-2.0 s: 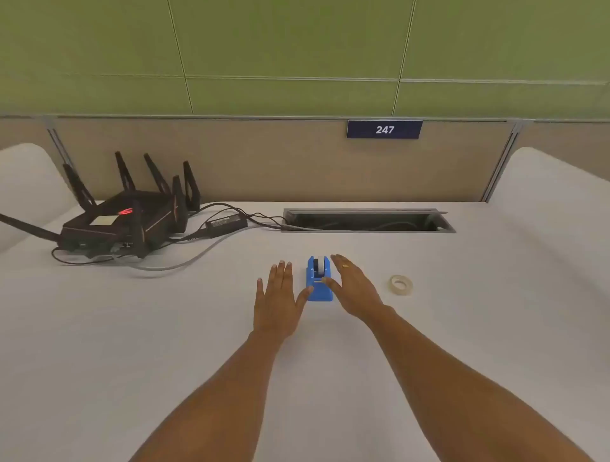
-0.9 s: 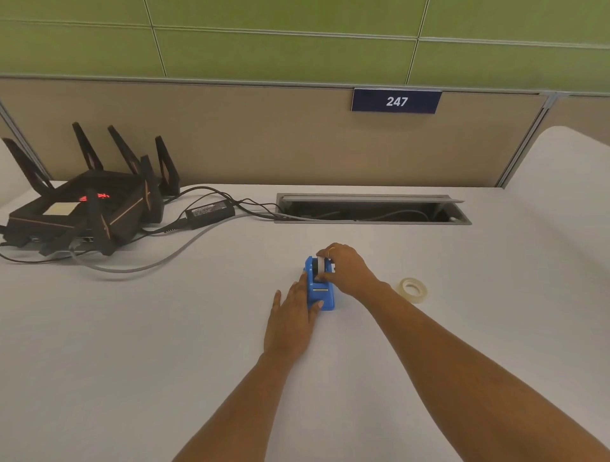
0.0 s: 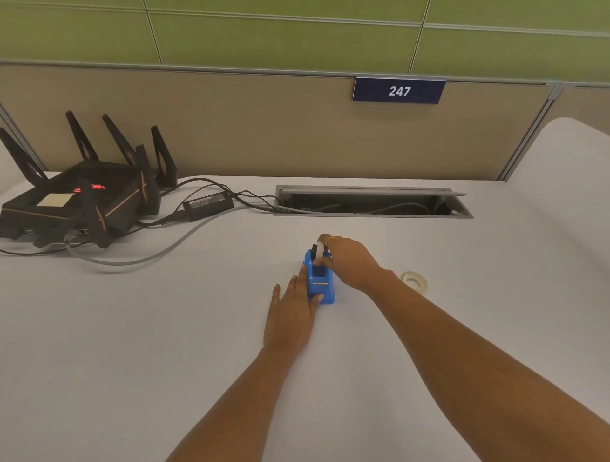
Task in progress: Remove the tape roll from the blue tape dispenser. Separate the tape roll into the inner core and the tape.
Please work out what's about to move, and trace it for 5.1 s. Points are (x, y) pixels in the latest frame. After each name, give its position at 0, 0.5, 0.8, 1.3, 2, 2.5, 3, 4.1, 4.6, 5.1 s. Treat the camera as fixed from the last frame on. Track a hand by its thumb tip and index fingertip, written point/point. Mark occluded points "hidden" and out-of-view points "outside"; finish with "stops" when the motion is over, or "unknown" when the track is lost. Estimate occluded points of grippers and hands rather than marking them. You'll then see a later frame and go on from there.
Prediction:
white tape roll: (320, 251) (328, 250) (324, 286) (314, 332) (318, 342) (319, 346) (314, 333) (306, 335) (305, 331) (315, 324)
black inner core: (316, 251) (322, 248) (319, 281) (313, 329) (317, 336) (317, 339) (314, 326) (316, 327) (359, 300) (356, 294)
left hand: (316, 289)/(302, 263) (315, 293)/(301, 266) (320, 316)/(303, 280) (312, 333)/(315, 326) (311, 337)/(316, 329) (311, 339)/(316, 340) (312, 328)/(309, 329) (311, 340)/(308, 316) (312, 332)/(302, 308) (326, 327)/(316, 299)
right hand: (313, 257)/(320, 242) (315, 257)/(328, 238) (309, 290)/(321, 265) (318, 324)/(307, 321) (323, 335)/(311, 330) (322, 339)/(318, 339) (319, 332)/(319, 315) (322, 334)/(316, 318) (362, 301)/(360, 285) (357, 300)/(354, 280)

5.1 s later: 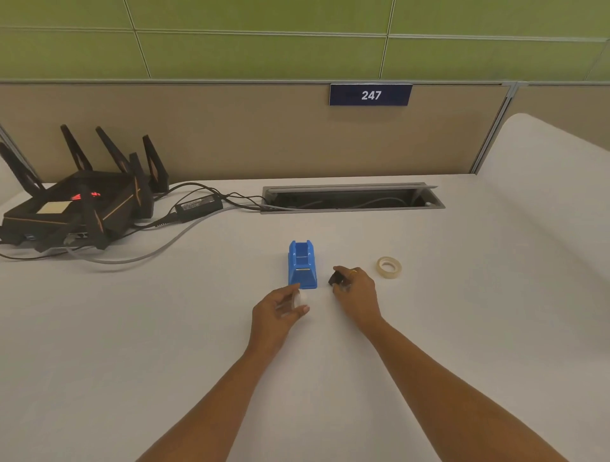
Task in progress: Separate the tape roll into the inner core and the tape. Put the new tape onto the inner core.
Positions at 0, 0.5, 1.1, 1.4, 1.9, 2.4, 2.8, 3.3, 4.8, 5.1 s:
white tape roll: (296, 300) (335, 297) (362, 283) stops
black inner core: (336, 278) (337, 277) (337, 277) (337, 277) (337, 277) (337, 277) (337, 277) (335, 280) (305, 301) (307, 304)
beige tape roll: (388, 267) (388, 267) (388, 267) (388, 267) (378, 265) (323, 292) (302, 293) (308, 300) (298, 304) (301, 308)
left hand: (308, 306)/(299, 282) (349, 305)/(340, 277) (346, 288)/(339, 260) (347, 292)/(335, 261) (335, 302)/(330, 277) (325, 305)/(312, 280) (318, 299)/(301, 276) (324, 311)/(311, 285) (299, 298)/(312, 293) (297, 293)/(313, 298)
right hand: (337, 284)/(335, 266) (338, 286)/(340, 283) (368, 270)/(370, 274) (376, 269)/(391, 256) (368, 269)/(385, 257) (320, 307)/(320, 270) (321, 305)/(314, 265) (342, 282)/(331, 266) (305, 304)/(301, 290) (302, 323)/(298, 289)

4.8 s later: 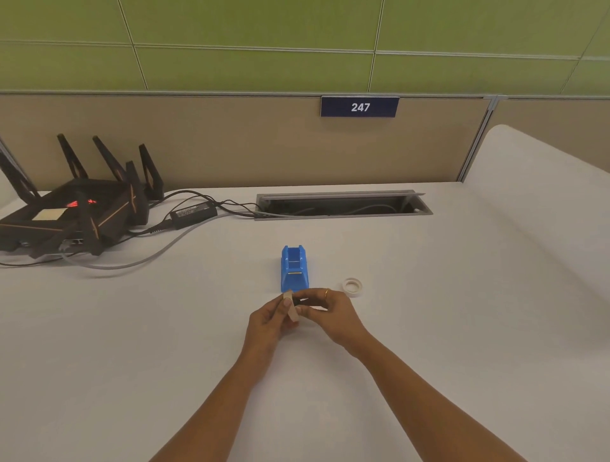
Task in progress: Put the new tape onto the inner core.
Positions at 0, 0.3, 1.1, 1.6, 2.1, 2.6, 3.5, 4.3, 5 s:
left hand: (291, 300)/(303, 295) (289, 295)/(304, 300) (303, 318)/(301, 294) (301, 316)/(298, 292) (300, 313)/(298, 292) (300, 313)/(299, 293) (299, 313)/(299, 292) (305, 322)/(300, 295) (299, 315)/(296, 293)
right hand: (296, 306)/(293, 293) (293, 324)/(290, 291) (295, 323)/(301, 297) (302, 314)/(298, 303) (300, 313)/(298, 302) (300, 315)/(296, 302) (301, 316)/(297, 303) (301, 313)/(301, 300) (301, 309)/(297, 298)

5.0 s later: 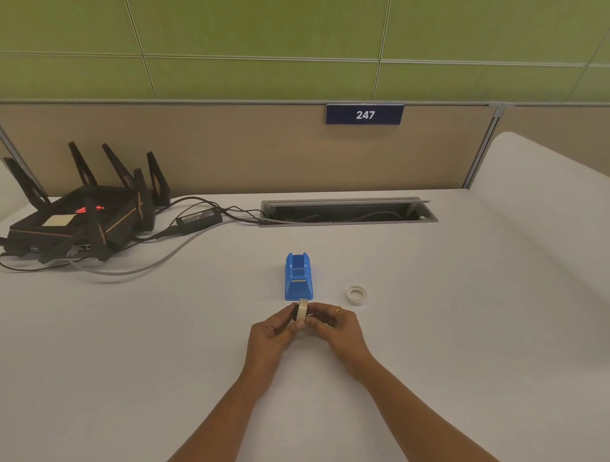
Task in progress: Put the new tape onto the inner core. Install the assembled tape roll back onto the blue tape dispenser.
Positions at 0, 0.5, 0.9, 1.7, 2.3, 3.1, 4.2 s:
black inner core: (297, 312) (299, 313) (299, 314) (298, 314) (298, 313) (292, 256) (293, 248)
beige tape roll: (302, 312) (303, 313) (305, 314) (304, 314) (304, 313) (298, 255) (297, 246)
left hand: (303, 324)/(300, 301) (304, 324)/(305, 303) (308, 329)/(296, 296) (308, 330)/(303, 303) (308, 329)/(303, 303) (298, 268)/(292, 249) (302, 264)/(289, 240)
right hand: (305, 318)/(301, 306) (306, 319)/(304, 307) (306, 320)/(304, 308) (305, 321)/(300, 309) (305, 320)/(301, 307) (294, 262)/(295, 241) (294, 250)/(296, 232)

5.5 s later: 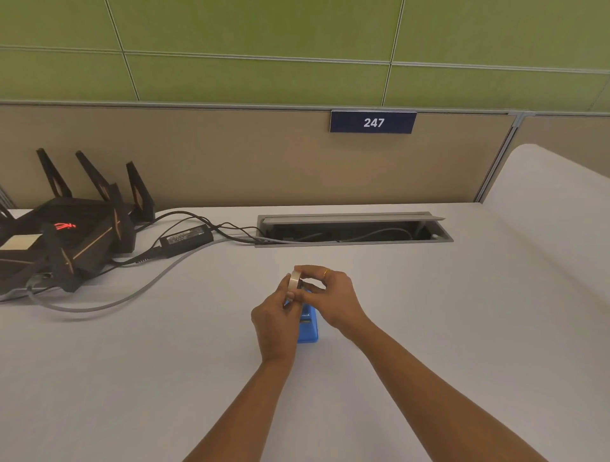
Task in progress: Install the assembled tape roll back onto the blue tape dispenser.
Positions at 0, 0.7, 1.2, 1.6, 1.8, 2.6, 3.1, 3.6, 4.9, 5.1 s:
black inner core: (299, 284) (297, 289) (307, 290) stops
beige tape roll: (294, 284) (302, 288) (301, 292) stops
left hand: (298, 293)/(286, 274) (304, 315)/(271, 279) (325, 340)/(293, 285) (320, 333)/(293, 285) (319, 332)/(292, 286) (289, 281)/(296, 272) (293, 287)/(299, 276) stops
right hand: (289, 289)/(293, 267) (299, 293)/(299, 270) (299, 298)/(296, 276) (297, 300)/(298, 276) (297, 303)/(298, 278) (297, 298)/(299, 276) (296, 299)/(300, 276) (296, 305)/(301, 278) (297, 294)/(300, 278) (296, 298)/(300, 280)

